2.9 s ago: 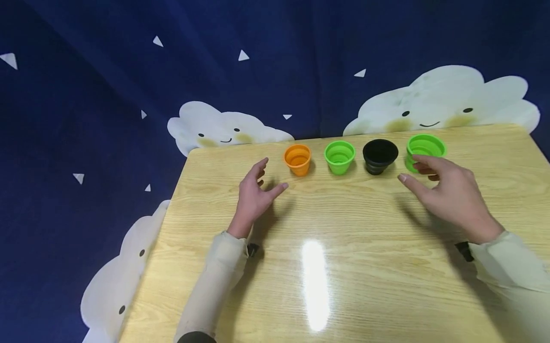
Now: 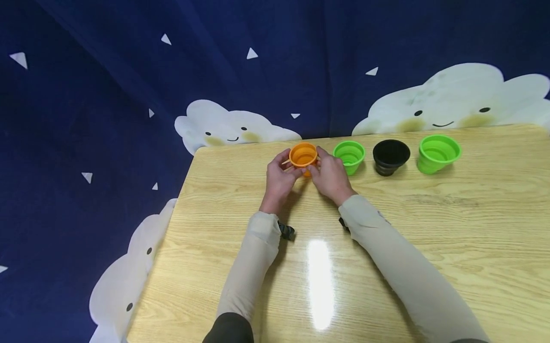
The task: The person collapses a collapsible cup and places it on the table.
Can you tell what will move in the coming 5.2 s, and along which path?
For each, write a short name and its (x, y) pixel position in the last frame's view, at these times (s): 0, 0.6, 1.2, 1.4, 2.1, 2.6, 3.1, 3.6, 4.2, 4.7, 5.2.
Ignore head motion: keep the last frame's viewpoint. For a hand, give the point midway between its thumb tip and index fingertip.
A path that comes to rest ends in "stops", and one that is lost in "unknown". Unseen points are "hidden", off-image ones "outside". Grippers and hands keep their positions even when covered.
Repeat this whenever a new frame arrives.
orange collapsible cup: (303, 158) (301, 158) (314, 165) (324, 171) (354, 184) (360, 185) (362, 194) (366, 202) (374, 186) (367, 183) (361, 177)
left hand: (301, 159) (298, 159) (307, 164) (319, 171) (347, 190) (353, 190) (353, 191) (357, 188) (361, 204) (361, 196) (349, 183)
right hand: (315, 156) (313, 155) (324, 168) (336, 176) (365, 190) (369, 189) (378, 193) (375, 187) (383, 175) (378, 170) (378, 184)

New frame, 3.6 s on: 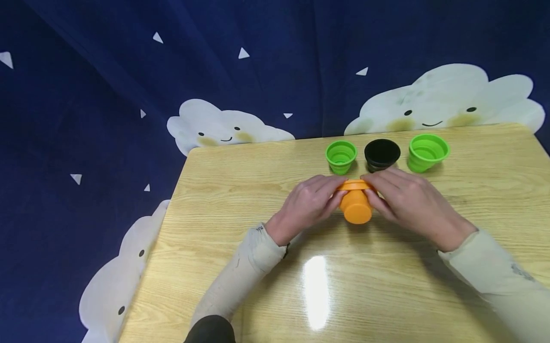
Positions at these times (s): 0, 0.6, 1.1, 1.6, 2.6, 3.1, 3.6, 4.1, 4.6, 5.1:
orange collapsible cup: (357, 200) (365, 184) (358, 181) (352, 175) (358, 177) (356, 174) (359, 179) (359, 178) (358, 174) (356, 173)
left hand: (348, 186) (353, 202) (353, 194) (341, 181) (351, 191) (343, 181) (345, 182) (343, 181) (348, 175) (349, 172)
right hand: (366, 185) (373, 174) (369, 169) (369, 182) (368, 181) (379, 178) (376, 173) (379, 176) (373, 172) (370, 173)

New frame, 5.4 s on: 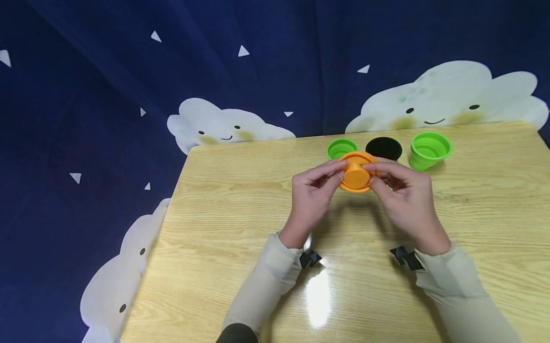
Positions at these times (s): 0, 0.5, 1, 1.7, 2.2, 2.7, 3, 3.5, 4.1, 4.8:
orange collapsible cup: (358, 172) (356, 172) (354, 172) (351, 171) (354, 170) (354, 170) (353, 169) (350, 166) (343, 169) (336, 170)
left hand: (347, 171) (347, 172) (345, 169) (336, 165) (332, 166) (340, 170) (339, 169) (334, 169) (332, 172) (328, 174)
right hand: (369, 173) (369, 173) (366, 171) (371, 171) (371, 166) (371, 166) (368, 165) (362, 165) (356, 172) (347, 174)

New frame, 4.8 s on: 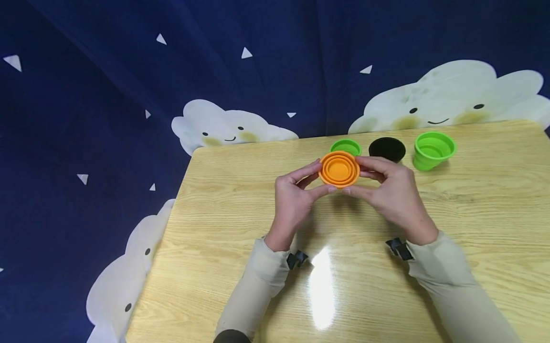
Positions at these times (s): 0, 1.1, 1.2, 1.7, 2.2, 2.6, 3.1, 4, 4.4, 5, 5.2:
orange collapsible cup: (339, 170) (311, 167) (310, 168) (305, 169) stops
small green collapsible cup: (345, 148) (345, 148) (345, 148) (345, 148) (345, 148) (345, 148) (345, 148) (341, 154) (341, 153) (342, 154) (344, 159)
left hand: (331, 174) (304, 175) (304, 175) (303, 175) (304, 175) (303, 174) (315, 165) (338, 155) (338, 153) (337, 155) (338, 159)
right hand: (350, 174) (317, 173) (317, 174) (315, 177) (316, 178) (313, 174) (322, 177) (355, 159) (353, 154) (352, 161) (357, 165)

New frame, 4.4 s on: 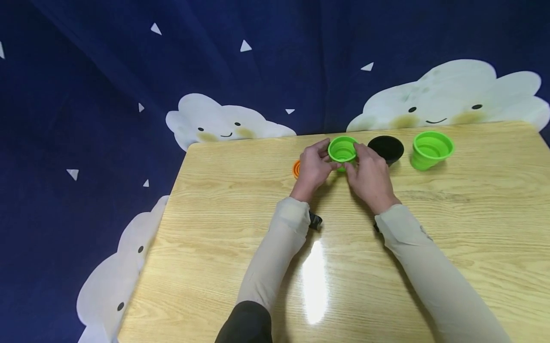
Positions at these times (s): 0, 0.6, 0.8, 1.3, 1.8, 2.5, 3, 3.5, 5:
small green collapsible cup: (343, 152) (345, 154) (348, 159) (361, 173) (367, 174) (364, 184) (368, 190) (377, 181) (365, 169)
left hand: (337, 151) (336, 153) (338, 157) (353, 176) (355, 175) (356, 177) (361, 173) (364, 197) (358, 182)
right hand: (353, 153) (352, 159) (357, 164) (372, 179) (372, 182) (378, 181) (377, 176) (384, 167) (381, 176)

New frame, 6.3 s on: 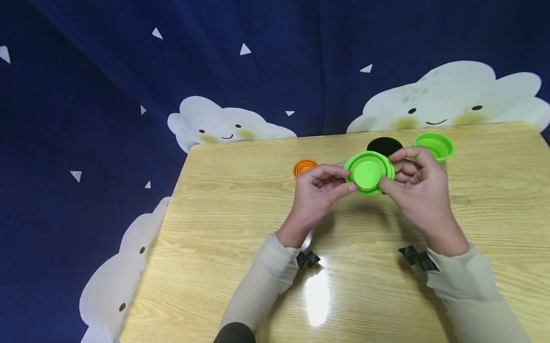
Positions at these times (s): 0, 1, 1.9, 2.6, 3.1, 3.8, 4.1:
small green collapsible cup: (369, 172) (362, 167) stops
left hand: (353, 183) (352, 170) (350, 168) (343, 166) (344, 166) (350, 171) (347, 170)
right hand: (386, 170) (379, 168) (375, 167) (377, 166) (376, 165) stops

